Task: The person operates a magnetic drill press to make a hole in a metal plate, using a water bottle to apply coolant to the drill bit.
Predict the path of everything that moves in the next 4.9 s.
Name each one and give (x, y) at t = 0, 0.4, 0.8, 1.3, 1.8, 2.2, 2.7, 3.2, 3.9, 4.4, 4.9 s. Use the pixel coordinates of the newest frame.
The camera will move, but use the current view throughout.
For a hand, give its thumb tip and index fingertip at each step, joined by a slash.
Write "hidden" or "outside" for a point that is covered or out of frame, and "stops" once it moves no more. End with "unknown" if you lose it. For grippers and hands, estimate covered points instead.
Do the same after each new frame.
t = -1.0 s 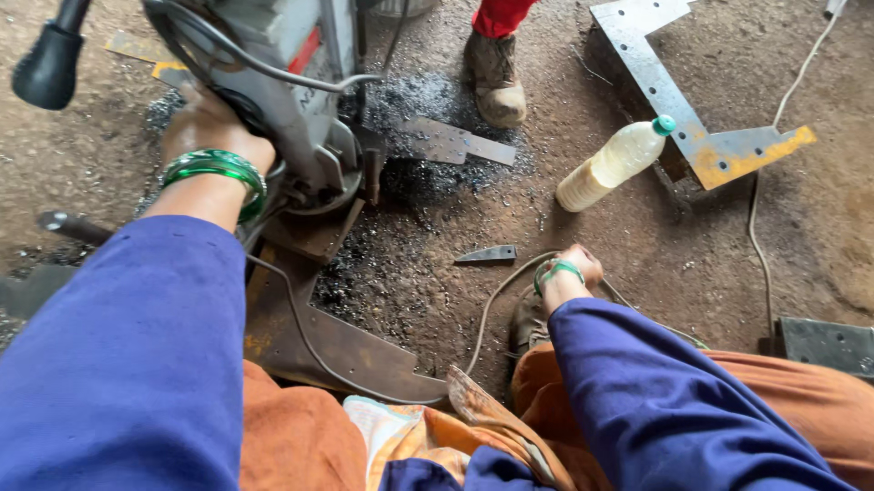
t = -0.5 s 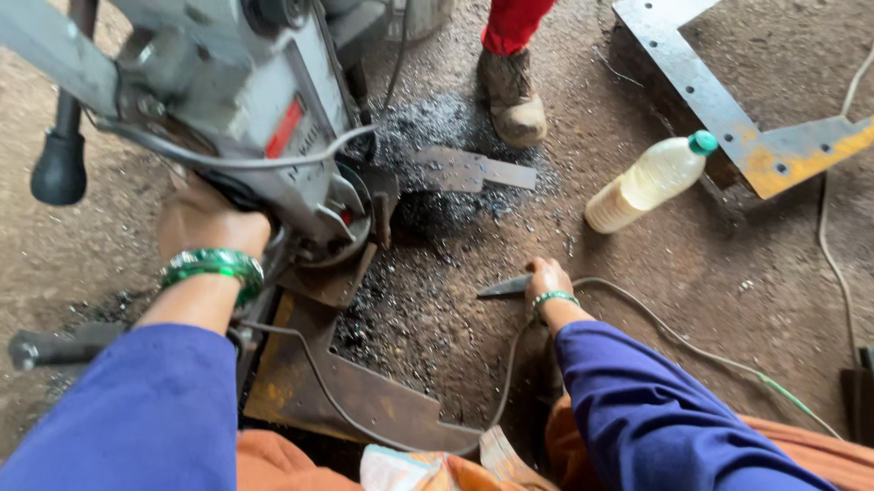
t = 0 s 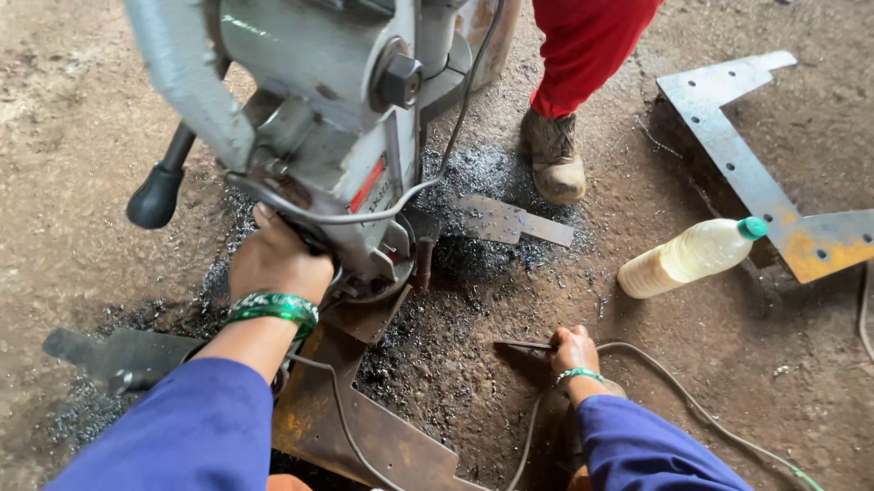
tapered metal wedge tool: (529, 346) (515, 310) (501, 274) (484, 229) (451, 209) (477, 208) (456, 197) (445, 213) (461, 223) (472, 230) (480, 195)
left hand: (295, 216)/(292, 250) (306, 243)/(259, 212) (303, 247)/(258, 223) (310, 248)/(296, 253) (330, 270)/(320, 272) (327, 263)/(316, 267) (331, 257)/(317, 270) (327, 261)/(315, 265) (330, 250)/(318, 258) (327, 258)/(311, 274) unknown
right hand: (556, 353)/(555, 342) (585, 227)/(588, 231) (562, 164)/(563, 154) (511, 233)/(511, 227) (469, 214)/(468, 214) (498, 236)/(499, 224) (470, 208)/(471, 208) (463, 218)/(464, 220) (467, 200)/(471, 204) (494, 233)/(496, 230) (497, 208)/(497, 209)

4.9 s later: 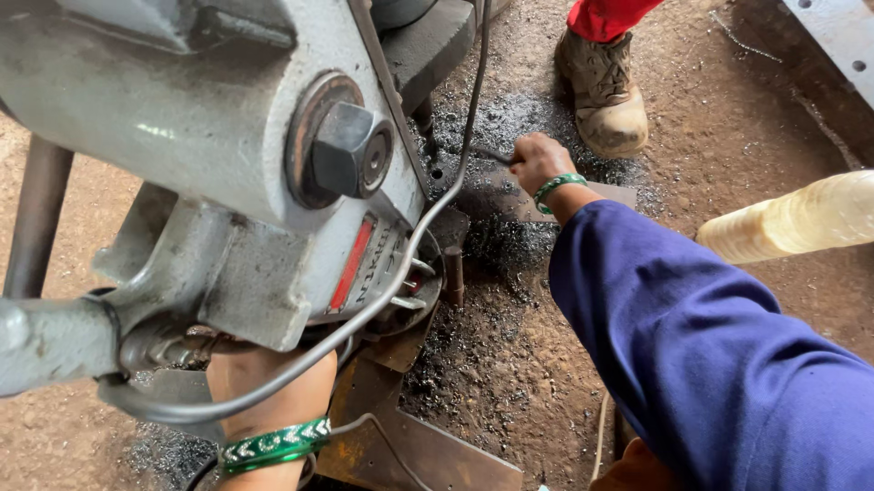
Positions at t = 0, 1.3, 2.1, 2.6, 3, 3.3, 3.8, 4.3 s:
tapered metal wedge tool: (493, 155) (478, 142) (458, 171) (468, 192) (500, 148) (513, 167) (539, 239) (619, 296)
right hand: (515, 170)/(516, 170) (495, 160)/(497, 163) (476, 177)/(482, 174) (492, 191)/(496, 189) (521, 173)/(526, 168) (540, 177)/(538, 170) (574, 236)/(574, 231) (657, 303)/(649, 296)

